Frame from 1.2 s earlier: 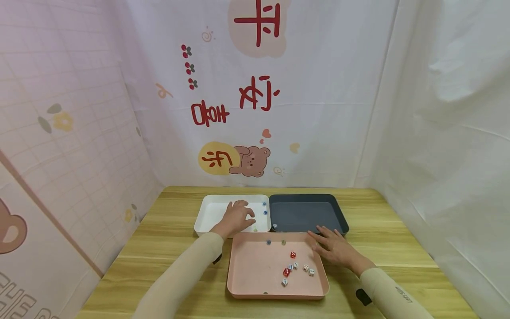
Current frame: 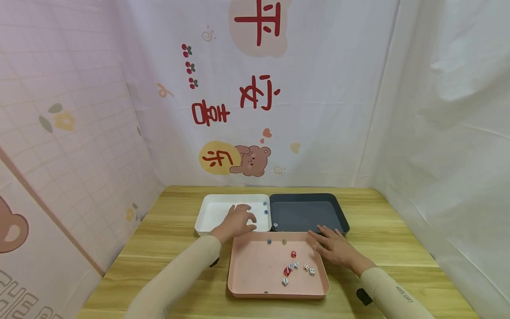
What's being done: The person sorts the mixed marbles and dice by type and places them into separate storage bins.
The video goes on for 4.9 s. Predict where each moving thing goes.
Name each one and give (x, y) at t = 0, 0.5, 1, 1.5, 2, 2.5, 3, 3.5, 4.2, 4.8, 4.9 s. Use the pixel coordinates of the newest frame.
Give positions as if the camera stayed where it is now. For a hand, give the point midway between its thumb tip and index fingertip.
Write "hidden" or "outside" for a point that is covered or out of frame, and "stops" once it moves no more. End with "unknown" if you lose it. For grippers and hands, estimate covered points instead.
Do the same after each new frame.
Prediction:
blue glass marble: (269, 241) (269, 241) (269, 241) (269, 241) (268, 239) (266, 236) (265, 234) (259, 223) (242, 212) (263, 201) (263, 201)
left hand: (255, 228) (262, 232) (270, 239) (273, 243) (273, 243) (271, 241) (266, 236) (261, 227) (243, 216) (241, 209) (241, 208)

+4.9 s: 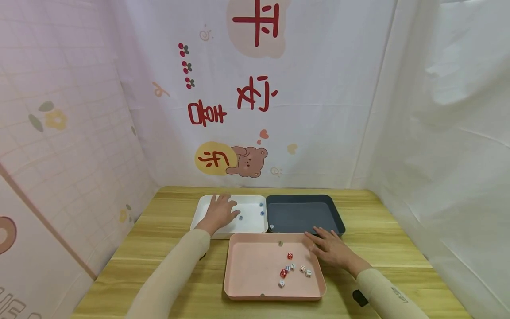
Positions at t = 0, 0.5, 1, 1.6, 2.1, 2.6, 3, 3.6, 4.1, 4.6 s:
left hand: (238, 210) (235, 221) (234, 243) (232, 251) stops

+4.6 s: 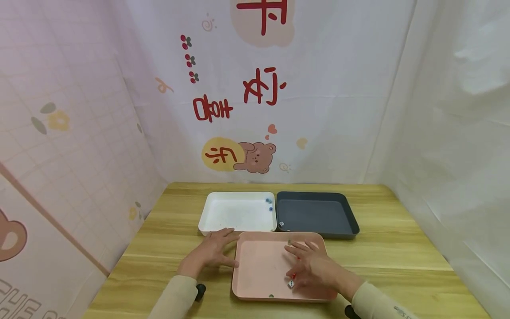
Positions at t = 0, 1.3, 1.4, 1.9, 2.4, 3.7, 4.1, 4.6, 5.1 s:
white die: (291, 284) (290, 271) (291, 268) (297, 244) (306, 230) (328, 226) stops
right hand: (291, 287) (291, 275) (292, 271) (298, 247) (308, 232) (325, 220) (316, 219) (295, 230) (278, 256)

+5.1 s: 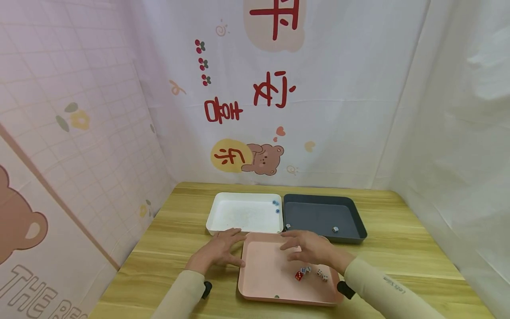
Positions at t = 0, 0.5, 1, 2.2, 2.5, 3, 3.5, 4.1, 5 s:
green glass marble: (277, 296) (277, 296) (277, 296) (275, 273) (276, 261) (281, 237) (284, 224) (280, 216) (280, 216)
right hand: (285, 256) (276, 288) (275, 299) (276, 278) (277, 263) (282, 240) (284, 227) (281, 219) (291, 222)

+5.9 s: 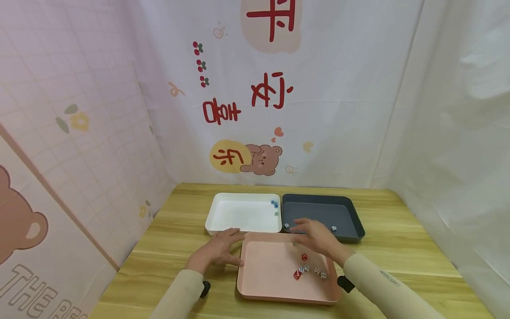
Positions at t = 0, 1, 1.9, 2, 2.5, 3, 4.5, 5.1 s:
red die: (297, 275) (297, 275) (296, 274) (296, 273) (291, 264) (291, 250) (330, 215) hidden
right hand: (293, 238) (296, 276) (297, 280) (296, 280) (292, 270) (291, 253) (330, 218) (328, 219)

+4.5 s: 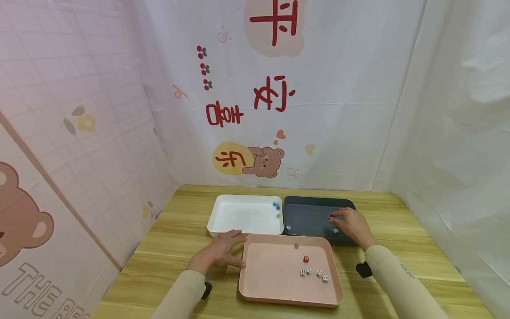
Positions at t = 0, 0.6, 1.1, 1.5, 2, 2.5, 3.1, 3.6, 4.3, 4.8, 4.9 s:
right hand: (332, 221) (330, 222) (332, 223) (328, 223) (315, 229) (307, 243) (302, 264) (301, 276) (302, 277) (298, 269) (299, 269)

